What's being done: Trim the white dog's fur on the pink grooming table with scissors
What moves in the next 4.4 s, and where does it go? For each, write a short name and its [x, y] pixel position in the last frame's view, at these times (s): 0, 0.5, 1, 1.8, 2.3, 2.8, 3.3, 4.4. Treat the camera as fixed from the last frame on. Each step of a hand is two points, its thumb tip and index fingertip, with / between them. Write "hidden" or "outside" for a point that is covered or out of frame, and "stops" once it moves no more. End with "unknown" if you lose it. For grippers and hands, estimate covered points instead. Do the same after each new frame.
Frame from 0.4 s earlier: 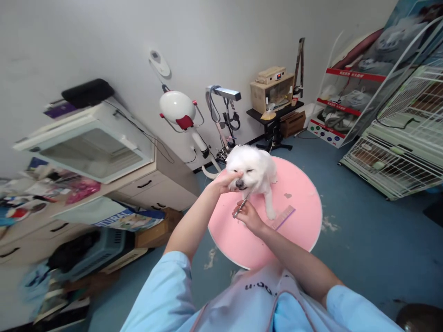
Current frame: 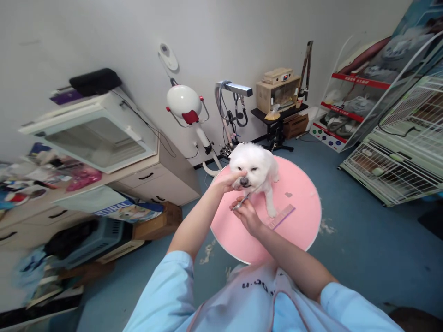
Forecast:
metal grooming scissors: [242, 201] [246, 205] [254, 208] [264, 196] [265, 190] [271, 190] [265, 199] [258, 211]
right hand: [234, 209]/[240, 203] [237, 211]/[244, 205] [247, 214]/[251, 206] [259, 203]/[259, 196] [262, 199]/[262, 193] [266, 198]/[265, 189] [262, 209]/[261, 199] [252, 225]/[253, 217]

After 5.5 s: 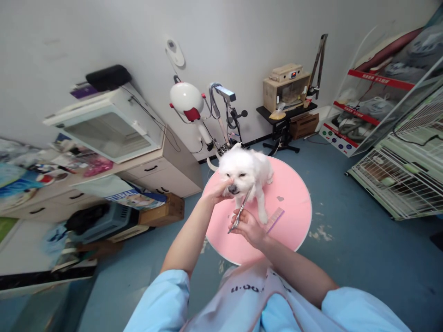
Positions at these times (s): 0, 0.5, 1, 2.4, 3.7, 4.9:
metal grooming scissors: [239, 213] [243, 208] [245, 204] [245, 205] [246, 203] [228, 208]
right hand: [232, 221]/[235, 212] [235, 220]/[238, 211] [236, 219]/[241, 209] [238, 218]/[240, 208] [238, 209]/[240, 202] [215, 217]/[220, 211]

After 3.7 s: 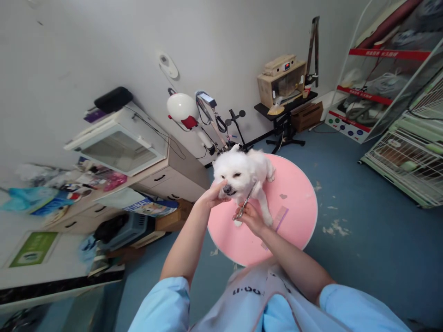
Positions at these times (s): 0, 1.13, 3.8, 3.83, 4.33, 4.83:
metal grooming scissors: [244, 205] [225, 212] [237, 202] [237, 202] [239, 202] [235, 208]
right hand: [235, 212]/[238, 204] [212, 223]/[218, 215] [230, 213]/[235, 204] [230, 213]/[235, 204] [231, 213]/[236, 204] [226, 216]/[231, 207]

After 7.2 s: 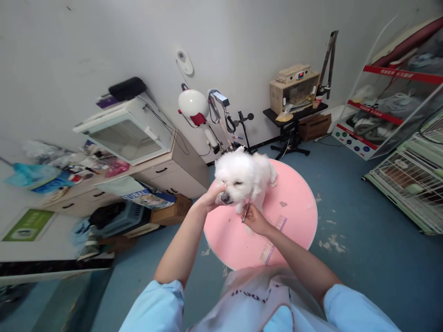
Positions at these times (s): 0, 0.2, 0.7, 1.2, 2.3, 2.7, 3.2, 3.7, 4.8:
metal grooming scissors: [246, 210] [251, 216] [274, 163] [255, 226] [247, 216] [247, 220] [241, 223] [242, 218] [237, 222]
small white dog: [246, 177] [245, 176] [249, 180] [248, 182] [246, 186] stops
left hand: [231, 184]/[232, 184] [225, 183]/[228, 183] [251, 179]/[250, 178] [231, 187]/[232, 188] [221, 194]/[222, 195] [221, 195]/[222, 197] [223, 193]/[223, 195] [221, 191]/[222, 192] [223, 188]/[224, 192]
right hand: [239, 218]/[244, 210] [245, 219]/[250, 214] [264, 162]/[265, 165] [250, 238]/[252, 229] [252, 225]/[248, 221] [250, 227]/[247, 223] [243, 232]/[244, 224] [245, 228]/[243, 224] [238, 230]/[239, 220]

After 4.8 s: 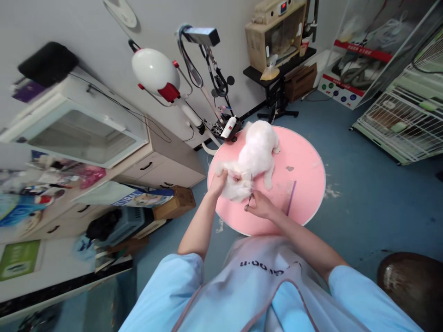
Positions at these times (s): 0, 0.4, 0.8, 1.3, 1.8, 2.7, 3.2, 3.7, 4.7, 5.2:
metal grooming scissors: [250, 197] [254, 193] [256, 194] [250, 191] [255, 189] [249, 199] [255, 186] [250, 179] [252, 190] [247, 197]
left hand: [228, 167]/[229, 171] [227, 169]/[228, 172] [224, 171]/[224, 171] [222, 170]/[221, 171] [221, 169]/[221, 171] [221, 164]/[221, 167] [221, 163]/[220, 166] [219, 164]/[218, 165] [227, 163]/[227, 165] [229, 162]/[231, 165]
right hand: [253, 204]/[251, 195] [254, 202]/[251, 196] [254, 203]/[251, 196] [252, 200]/[251, 193] [255, 196]/[251, 190] [248, 204]/[245, 196] [254, 191]/[253, 185] [254, 192]/[253, 185] [253, 198]/[250, 193] [247, 206]/[248, 199]

